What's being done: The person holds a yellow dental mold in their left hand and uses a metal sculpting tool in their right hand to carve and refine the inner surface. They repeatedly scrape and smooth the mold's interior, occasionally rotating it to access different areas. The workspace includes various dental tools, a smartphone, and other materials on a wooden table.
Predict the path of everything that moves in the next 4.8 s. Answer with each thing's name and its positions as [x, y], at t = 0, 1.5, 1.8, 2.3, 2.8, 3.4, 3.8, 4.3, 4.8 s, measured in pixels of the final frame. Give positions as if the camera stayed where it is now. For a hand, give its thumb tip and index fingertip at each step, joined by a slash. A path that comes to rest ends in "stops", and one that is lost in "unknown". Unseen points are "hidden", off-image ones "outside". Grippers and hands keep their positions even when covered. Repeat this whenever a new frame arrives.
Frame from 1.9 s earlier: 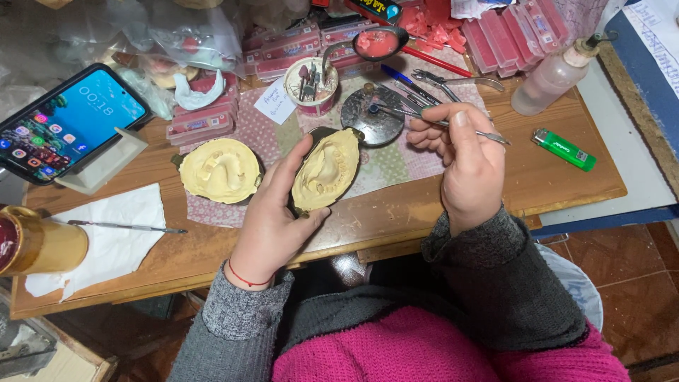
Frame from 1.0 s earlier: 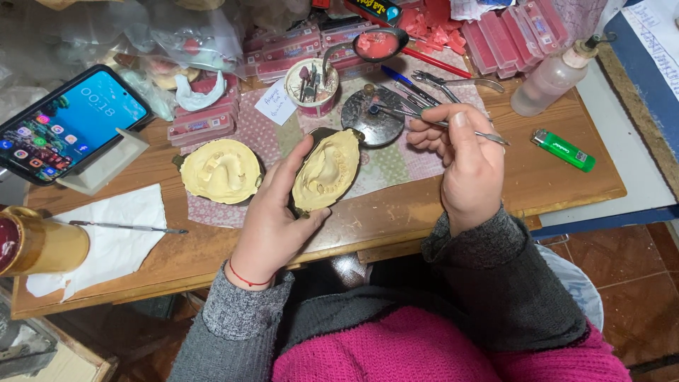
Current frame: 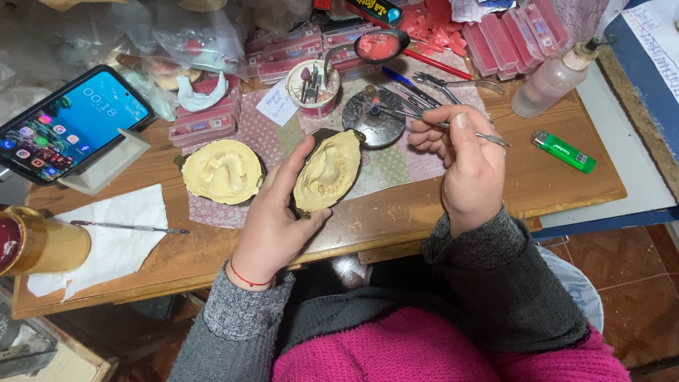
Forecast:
metal sculpting tool: [442, 125] [442, 125] [442, 125] [442, 125] [444, 125] [443, 126] [420, 204] [404, 212] [400, 215]
right hand: [464, 114]/[434, 116] [464, 114]/[433, 117] [463, 115]/[433, 117] [463, 116]/[433, 117] [464, 115]/[434, 117] [466, 115]/[435, 118] [446, 200]/[417, 195] [420, 208]/[399, 208] [411, 208]/[394, 213]

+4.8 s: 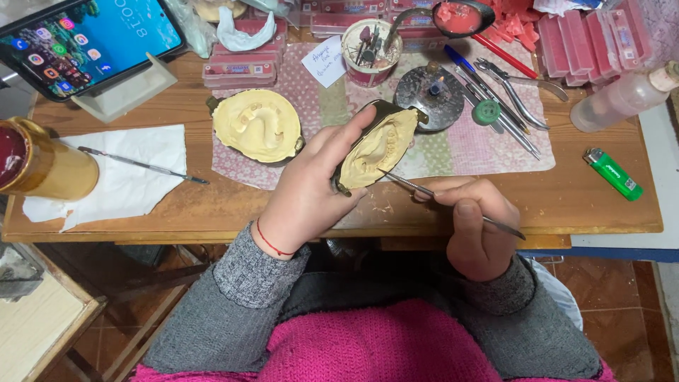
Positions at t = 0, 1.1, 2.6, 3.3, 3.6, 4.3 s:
yellow dental mold in metal flask: [378, 147] [373, 146] [372, 146] [371, 149] [370, 148] [366, 139]
metal sculpting tool: [450, 203] [429, 171] [445, 156] [448, 191] [466, 194] [466, 183]
left hand: [362, 189]/[371, 108] [362, 188]/[363, 105] [359, 191]/[365, 106] [354, 191]/[366, 108] [352, 191]/[363, 107] [353, 190]/[348, 101]
right hand: [467, 197]/[441, 199] [413, 149]/[407, 169] [432, 142]/[431, 167] [444, 194]/[412, 184] [465, 192]/[436, 192] [460, 175]/[441, 175]

